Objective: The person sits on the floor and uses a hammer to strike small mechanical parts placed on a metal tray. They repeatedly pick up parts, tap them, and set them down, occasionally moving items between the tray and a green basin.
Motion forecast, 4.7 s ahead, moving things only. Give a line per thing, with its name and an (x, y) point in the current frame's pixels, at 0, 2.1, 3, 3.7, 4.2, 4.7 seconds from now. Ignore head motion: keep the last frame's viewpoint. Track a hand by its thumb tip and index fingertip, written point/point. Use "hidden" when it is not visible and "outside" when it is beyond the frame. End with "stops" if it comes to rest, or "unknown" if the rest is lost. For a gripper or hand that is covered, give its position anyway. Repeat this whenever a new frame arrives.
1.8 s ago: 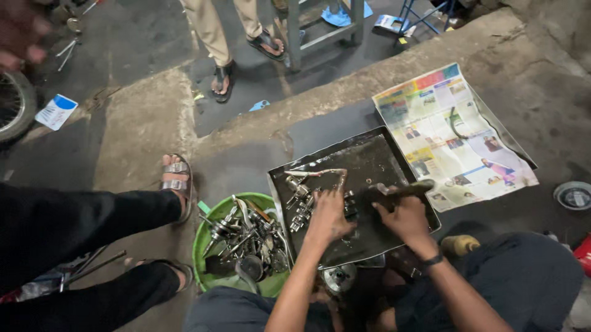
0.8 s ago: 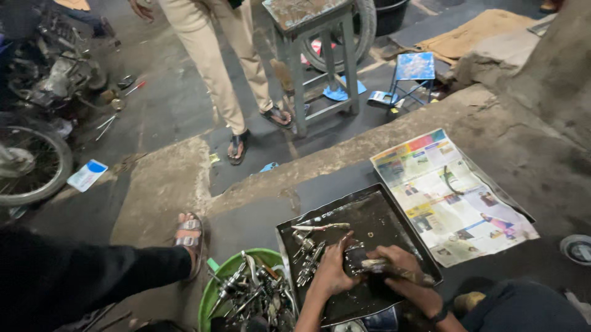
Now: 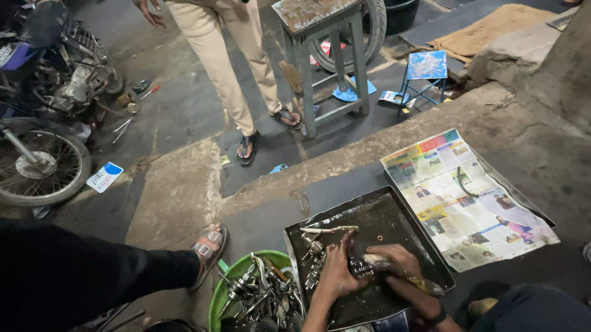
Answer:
wide paintbrush: (392, 269) (387, 255) (402, 265) (394, 274) (397, 250) (397, 251)
right hand: (381, 276)/(370, 250) (378, 263)/(366, 238) (398, 282)/(382, 253) (398, 281)/(391, 259) (393, 267)/(379, 248) (392, 262)/(377, 246)

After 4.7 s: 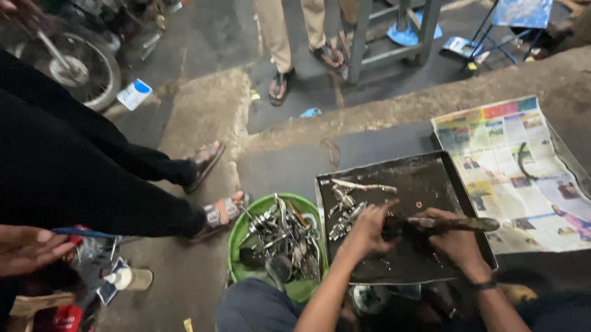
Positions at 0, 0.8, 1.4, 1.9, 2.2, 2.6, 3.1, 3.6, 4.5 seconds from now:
wide paintbrush: (439, 224) (435, 222) (432, 226) (439, 222) (432, 221) (423, 219) (425, 217) (431, 228) (429, 234)
transmission shaft with large gears: (392, 227) (390, 227) (391, 230) (390, 230) (381, 234) (384, 236) (385, 228) (380, 231) (383, 236)
left hand: (406, 244)/(407, 187) (401, 243)/(402, 190) (402, 243)/(397, 188) (398, 250)/(407, 190) (399, 254)/(406, 183) (410, 248)/(399, 188) (391, 245)/(391, 194) (383, 248)/(382, 207) (389, 249)/(388, 195)
right hand: (430, 234)/(418, 215) (426, 233)/(419, 212) (423, 235)/(416, 214) (414, 223)/(409, 204) (390, 217)/(386, 196) (401, 224)/(396, 201) (413, 226)/(407, 203) (423, 239)/(412, 219) (422, 243)/(411, 222)

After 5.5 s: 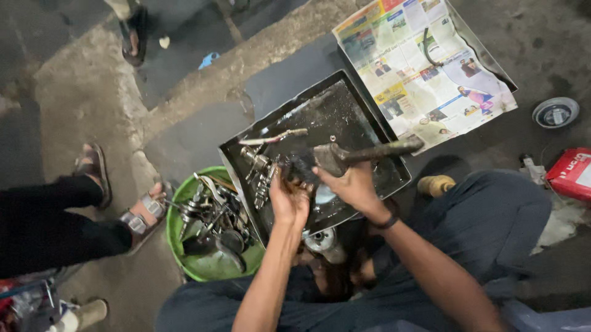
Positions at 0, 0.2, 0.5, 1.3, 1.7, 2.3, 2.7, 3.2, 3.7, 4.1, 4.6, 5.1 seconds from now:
wide paintbrush: (351, 156) (353, 158) (351, 157) (344, 143) (354, 132) (352, 125) (347, 128) (335, 127) (355, 154) (337, 208) (335, 203) (336, 195)
transmission shaft with large gears: (297, 172) (298, 174) (292, 168) (284, 166) (292, 167) (287, 164) (278, 164) (287, 173) (287, 164) (288, 164) (290, 167) (281, 163)
left hand: (277, 166)/(290, 159) (278, 166)/(290, 159) (281, 168)/(282, 159) (274, 161)/(276, 149) (284, 159)/(279, 149) (283, 150)/(284, 143) (272, 152)/(266, 137) (315, 186)/(305, 155) (273, 147)/(282, 144) (276, 150)/(281, 146) (278, 152)/(281, 153) (268, 155)/(272, 151)
right hand: (318, 167)/(325, 149) (322, 166)/(329, 150) (317, 168)/(328, 162) (311, 162)/(319, 157) (318, 150)/(328, 150) (316, 142)/(330, 151) (314, 153)/(327, 140) (318, 161)/(322, 148) (325, 169)/(324, 157) (326, 188)/(308, 174) (318, 193)/(312, 169) (317, 191)/(310, 166)

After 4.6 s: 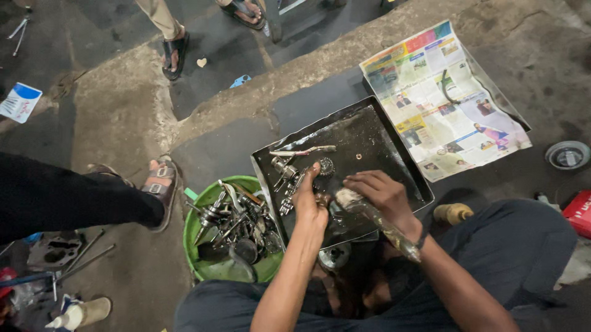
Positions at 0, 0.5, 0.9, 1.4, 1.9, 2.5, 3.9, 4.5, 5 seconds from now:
wide paintbrush: (368, 212) (369, 205) (378, 192) (383, 201) (370, 196) (388, 175) (384, 173) (397, 181) (402, 181)
transmission shaft with large gears: (323, 178) (315, 174) (316, 177) (317, 179) (318, 184) (319, 177) (320, 180) (345, 193) (338, 188)
left hand: (314, 162)/(315, 164) (305, 164)/(307, 162) (307, 164)/(313, 163) (311, 167)/(316, 167) (307, 168)/(312, 166) (317, 173)/(309, 155) (336, 186)/(316, 159) (348, 213)/(347, 162) (329, 188)/(325, 175)
right hand: (352, 201)/(348, 179) (351, 200)/(346, 176) (354, 188)/(351, 171) (356, 200)/(351, 179) (350, 199)/(348, 172) (351, 184)/(353, 167) (367, 192)/(379, 181) (395, 194)/(414, 194) (397, 189)/(410, 181)

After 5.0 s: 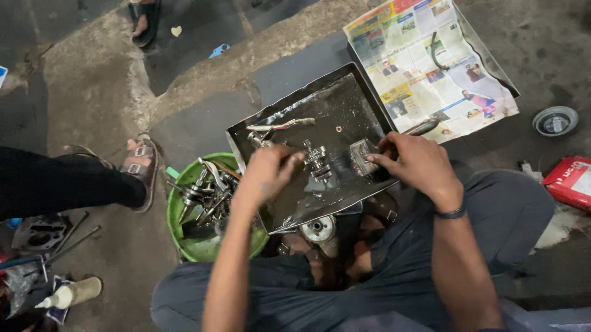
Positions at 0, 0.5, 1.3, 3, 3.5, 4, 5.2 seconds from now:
wide paintbrush: (379, 150) (372, 149) (372, 149) (372, 149) (372, 149) (376, 147) (369, 158)
metal shaft with curved lever arm: hidden hidden hidden (197, 230) (215, 231) (205, 230) (262, 192)
left hand: (301, 160)/(297, 146) (279, 151)/(269, 134) (273, 167)/(271, 154) (185, 221)/(181, 213) (194, 210)/(194, 202) (193, 207)/(187, 203) (213, 197)/(210, 190)
right hand: (371, 159)/(386, 150) outside (446, 182)/(443, 173) unknown

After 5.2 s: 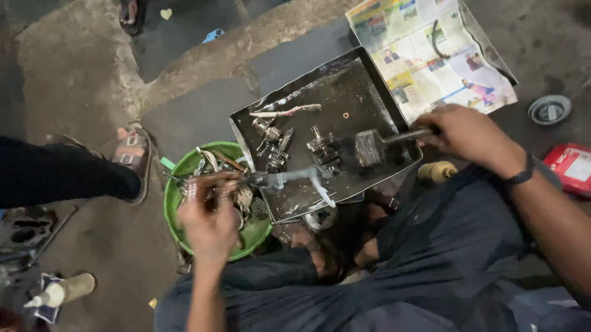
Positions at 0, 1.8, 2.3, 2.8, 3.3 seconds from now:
wide paintbrush: (383, 144) hidden (400, 135) (394, 134) (378, 133)
metal shaft with curved lever arm: (277, 179) (188, 233) stops
small round gear assembly: hidden (224, 169) (225, 161) (200, 170) (200, 147)
left hand: (230, 183)/(227, 176) (238, 173)/(209, 153) (236, 159)/(214, 141) (216, 165)/(191, 164) (222, 156)/(188, 147)

